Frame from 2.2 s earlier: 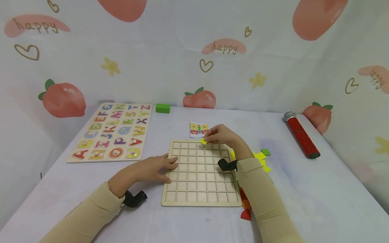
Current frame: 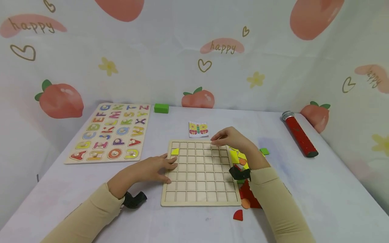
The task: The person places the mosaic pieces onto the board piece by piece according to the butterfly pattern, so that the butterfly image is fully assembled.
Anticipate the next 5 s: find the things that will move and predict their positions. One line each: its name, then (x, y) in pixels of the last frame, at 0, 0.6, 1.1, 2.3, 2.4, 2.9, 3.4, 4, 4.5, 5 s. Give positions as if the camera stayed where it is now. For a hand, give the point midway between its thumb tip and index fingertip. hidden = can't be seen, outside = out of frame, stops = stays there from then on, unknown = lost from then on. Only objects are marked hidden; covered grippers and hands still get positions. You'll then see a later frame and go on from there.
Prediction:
yellow square tile: (235, 148) (235, 148) (235, 147) (234, 147) (235, 147) (233, 146) (213, 142) (183, 149) stops
right hand: (211, 142) (233, 144) (235, 148) (234, 148) (234, 148) (234, 145) (212, 140) (181, 147) (180, 149) (180, 150)

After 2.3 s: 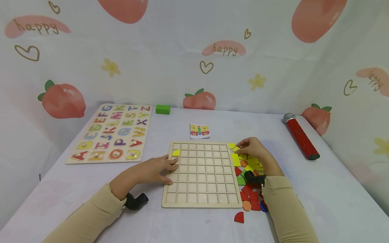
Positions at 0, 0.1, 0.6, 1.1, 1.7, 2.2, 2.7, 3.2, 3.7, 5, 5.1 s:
yellow square tile: (235, 149) (236, 149) (234, 148) (214, 143) (184, 150) stops
right hand: (235, 150) (235, 150) (235, 146) (213, 142) (182, 148) (181, 150) (181, 151) (184, 149) (200, 143) (231, 148) (231, 148)

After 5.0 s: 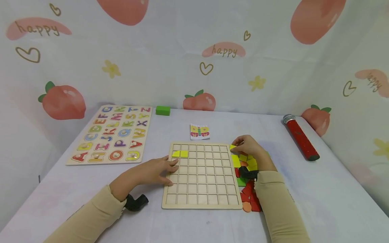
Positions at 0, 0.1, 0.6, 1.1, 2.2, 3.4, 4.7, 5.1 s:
yellow quarter-circle tile: (232, 147) (232, 147) (232, 148) (229, 143) (191, 153) stops
right hand: (231, 149) (231, 149) (231, 147) (227, 141) (189, 152) (204, 147) (241, 152) (242, 152)

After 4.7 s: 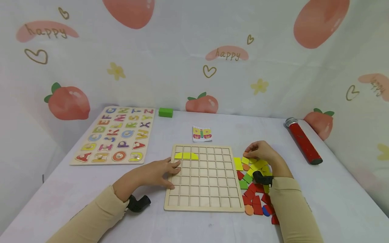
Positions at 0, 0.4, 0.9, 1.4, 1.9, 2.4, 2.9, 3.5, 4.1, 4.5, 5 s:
orange round tile: (247, 155) (247, 156) (247, 156) (246, 155) (246, 155) (246, 155) (244, 151) (217, 149) (202, 156) stops
right hand: (243, 155) (244, 155) (245, 156) (245, 156) (243, 156) (244, 156) (243, 152) (215, 149) (201, 156) (201, 156) (208, 153)

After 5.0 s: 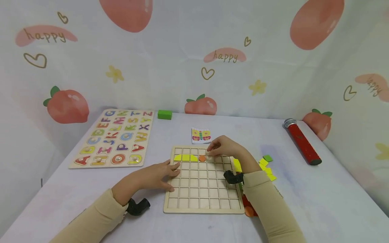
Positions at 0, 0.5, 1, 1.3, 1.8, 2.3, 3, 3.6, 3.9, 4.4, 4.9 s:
yellow quarter-circle tile: hidden hidden (253, 165) (253, 165) (252, 164) (246, 155) (216, 152) (210, 159) stops
right hand: (207, 155) (235, 156) (250, 165) (250, 167) (249, 165) (242, 157) (215, 151) (209, 158) (209, 159) (216, 156) (233, 160)

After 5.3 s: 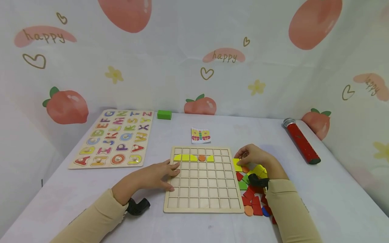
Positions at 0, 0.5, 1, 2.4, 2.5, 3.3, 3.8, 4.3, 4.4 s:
yellow square tile: (236, 161) (237, 160) (230, 154) (219, 158) stops
right hand: (235, 163) (235, 161) (229, 153) (219, 156) (219, 156) (218, 158) (235, 154) (261, 165) (266, 168)

